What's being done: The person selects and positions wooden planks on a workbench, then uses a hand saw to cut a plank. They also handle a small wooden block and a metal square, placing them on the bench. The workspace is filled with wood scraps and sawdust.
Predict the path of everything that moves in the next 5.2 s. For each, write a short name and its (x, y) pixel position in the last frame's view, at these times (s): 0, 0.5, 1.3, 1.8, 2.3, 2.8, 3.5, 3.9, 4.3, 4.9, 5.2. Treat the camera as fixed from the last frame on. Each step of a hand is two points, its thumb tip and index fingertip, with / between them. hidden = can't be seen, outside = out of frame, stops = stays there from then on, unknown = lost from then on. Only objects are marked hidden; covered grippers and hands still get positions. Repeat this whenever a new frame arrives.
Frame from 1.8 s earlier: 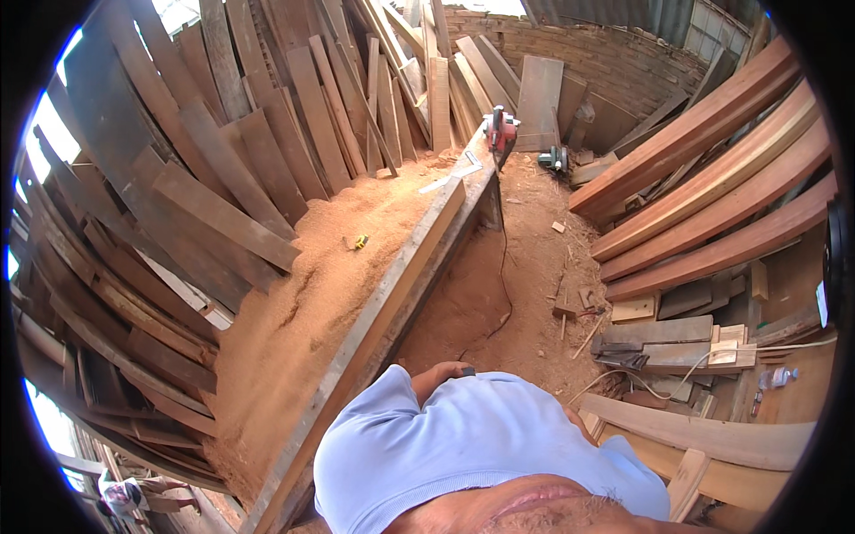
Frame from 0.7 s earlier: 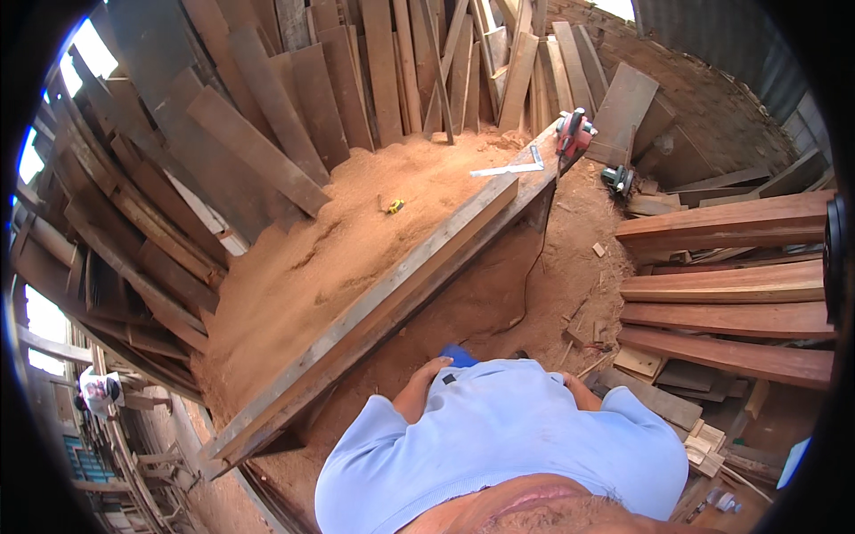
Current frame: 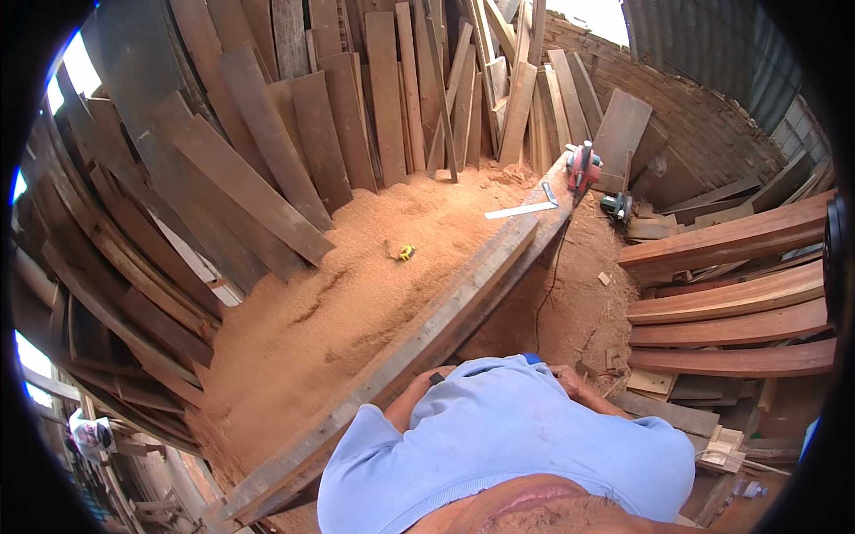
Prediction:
left hand: (461, 372)/(458, 373) (461, 355)/(462, 356) (463, 350)/(465, 348) (492, 350)/(494, 350) (488, 354)/(490, 357) (333, 201)/(272, 148) (431, 366)/(420, 327) (427, 359)/(412, 337) stops
right hand: (538, 379)/(536, 375) (544, 385)/(545, 380) (514, 369)/(519, 365) (507, 376)/(515, 374) (517, 371)/(524, 369) (512, 361)/(519, 359) (518, 358)/(523, 356) (514, 352)/(518, 350) (534, 363)/(537, 361) (573, 353)/(576, 353) (572, 329)/(569, 326)

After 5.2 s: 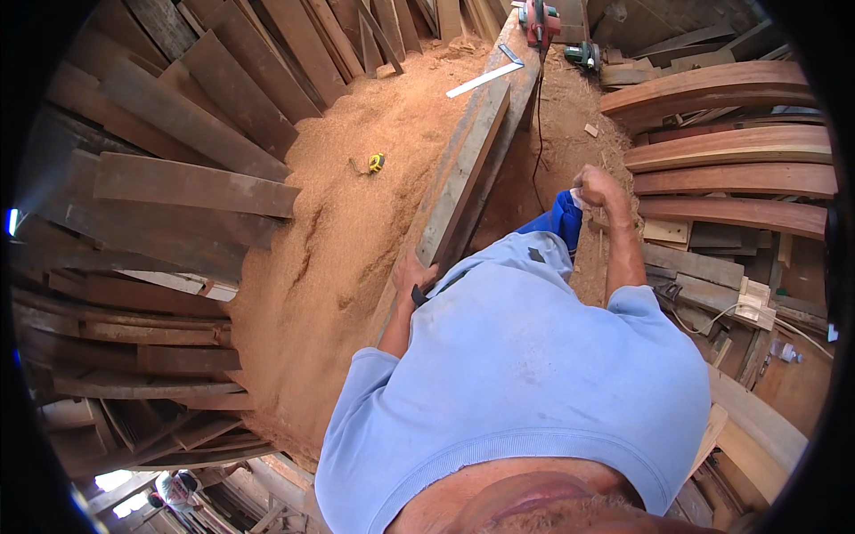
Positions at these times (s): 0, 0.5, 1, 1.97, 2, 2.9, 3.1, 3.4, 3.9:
folded banknotes: (578, 198) (521, 158) (462, 201) (455, 214) (454, 213) (470, 218) (459, 218) (459, 220) (466, 224)
left hand: (435, 267)/(413, 248) (447, 229)/(424, 211) (443, 196)/(452, 192) (435, 206)/(438, 212) (435, 206)/(438, 213) (463, 214)/(460, 215) (442, 210)/(444, 212) (431, 206)/(435, 208) (443, 215)/(445, 212)
right hand: (582, 194)/(578, 190) (533, 155)/(527, 154) (473, 192)/(477, 197) (466, 209)/(466, 215) (466, 208)/(467, 215) (463, 196)/(462, 201) (464, 200)/(461, 206) (466, 201)/(470, 184) (467, 219)/(470, 221)

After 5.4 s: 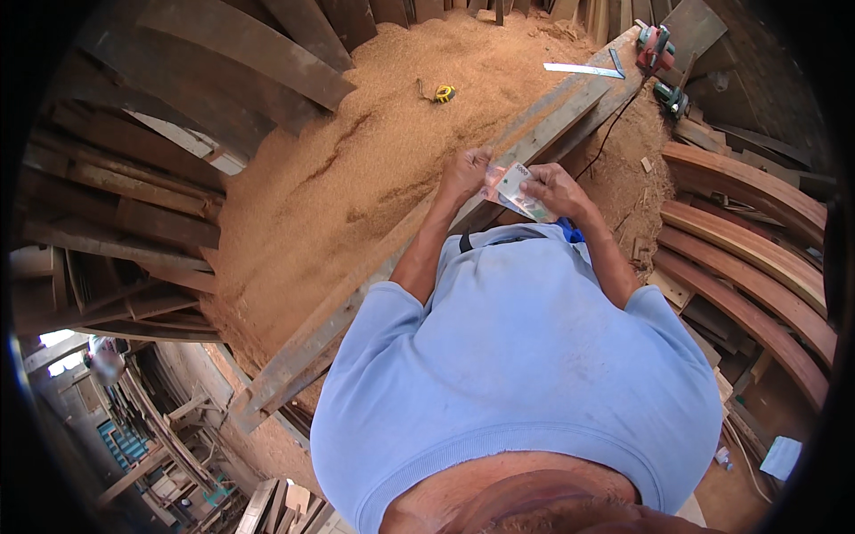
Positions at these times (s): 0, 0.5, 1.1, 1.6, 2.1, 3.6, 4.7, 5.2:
folded banknotes: (517, 190) (512, 167) (513, 161) (502, 160) (513, 183) hidden hidden hidden
left hand: (489, 150)/(486, 163) (491, 151)/(502, 151) (497, 160)/(503, 160) (494, 163)/(500, 154) (507, 174)/(509, 173) (575, 244)/(584, 245) (583, 246)/(592, 249) (564, 245)/(573, 244)
right hand: (523, 187)/(525, 193) (526, 163)/(522, 165) (514, 158)/(522, 155) (514, 163)/(505, 154) (521, 167)/(508, 172) (577, 278)/(571, 269) (573, 243)/(568, 237) (571, 233)/(574, 230)

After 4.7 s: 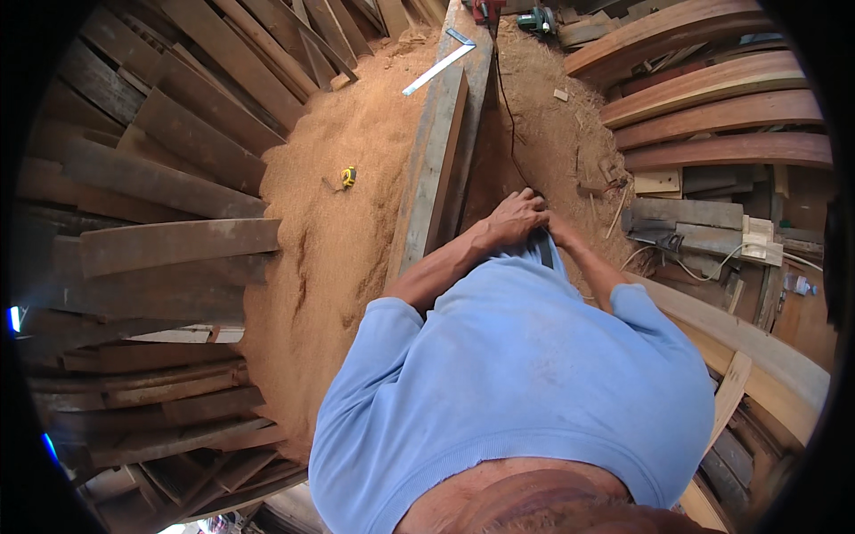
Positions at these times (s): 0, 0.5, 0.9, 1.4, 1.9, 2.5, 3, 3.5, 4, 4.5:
left hand: (534, 226)/(544, 221) (518, 236)/(526, 229) (517, 243)/(528, 235) (517, 237)/(525, 231) (512, 226)/(514, 213) (519, 227)/(526, 213) (524, 238)/(522, 222) (519, 244)/(518, 232) (528, 237)/(524, 216) (545, 244)/(539, 222)
right hand: (529, 225)/(522, 223) (522, 218)/(523, 213) (517, 205)/(528, 201) (516, 224)/(513, 220) (538, 217)/(537, 209) (534, 199)/(531, 193) (543, 207)/(546, 201) (546, 232)/(539, 227) (542, 220)/(540, 219) (554, 219)/(554, 220)

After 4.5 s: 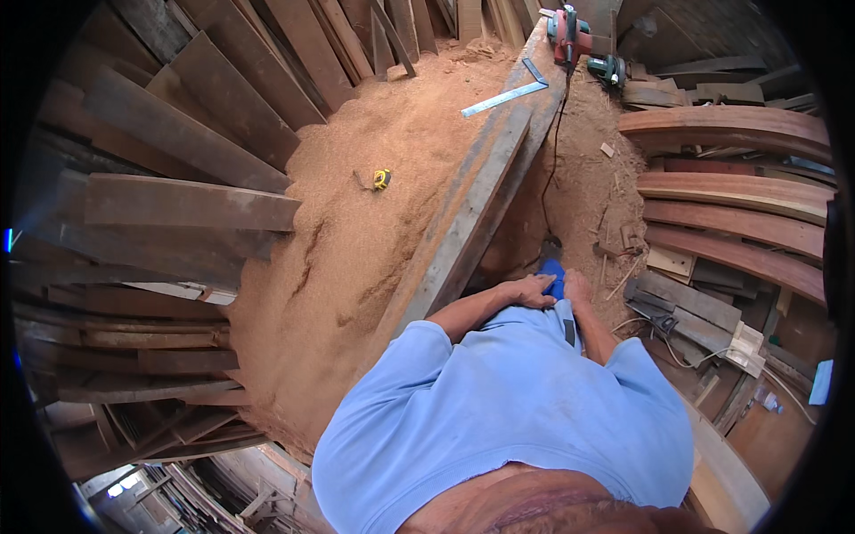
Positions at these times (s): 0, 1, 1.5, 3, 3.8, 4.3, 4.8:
left hand: (554, 305)/(554, 280) (533, 280)/(531, 272) (523, 289)/(520, 275) (528, 300)/(531, 289) (532, 308)/(537, 296) (550, 310)/(543, 302) (548, 297)/(541, 286)
right hand: (568, 278)/(567, 278) (540, 276)/(540, 266) (537, 277)/(539, 266) (537, 272)/(541, 259) (543, 301)/(539, 296) (562, 294)/(569, 284) (548, 299)/(550, 293)

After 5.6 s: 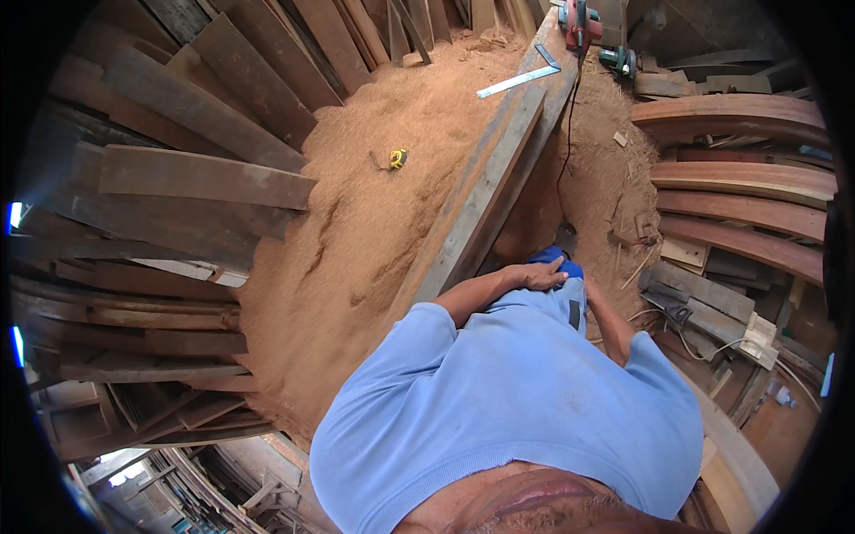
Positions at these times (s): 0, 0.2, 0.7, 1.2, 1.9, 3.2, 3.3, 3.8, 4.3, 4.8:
left hand: (567, 277)/(558, 258) (569, 284)/(563, 270) (561, 278)/(555, 269) (552, 267)/(547, 264) (542, 261)/(537, 255) (464, 224)/(469, 216) (459, 217)/(456, 203) (473, 241)/(458, 222) (473, 253)/(448, 250) (477, 266)/(443, 265)
right hand: (563, 269)/(558, 271) (571, 290)/(566, 290) (561, 272)/(563, 272) (558, 260)/(561, 261) (557, 260)/(556, 257) (551, 254)/(552, 252) (545, 252)/(544, 251) (542, 183)/(540, 181) (430, 3)/outside outside

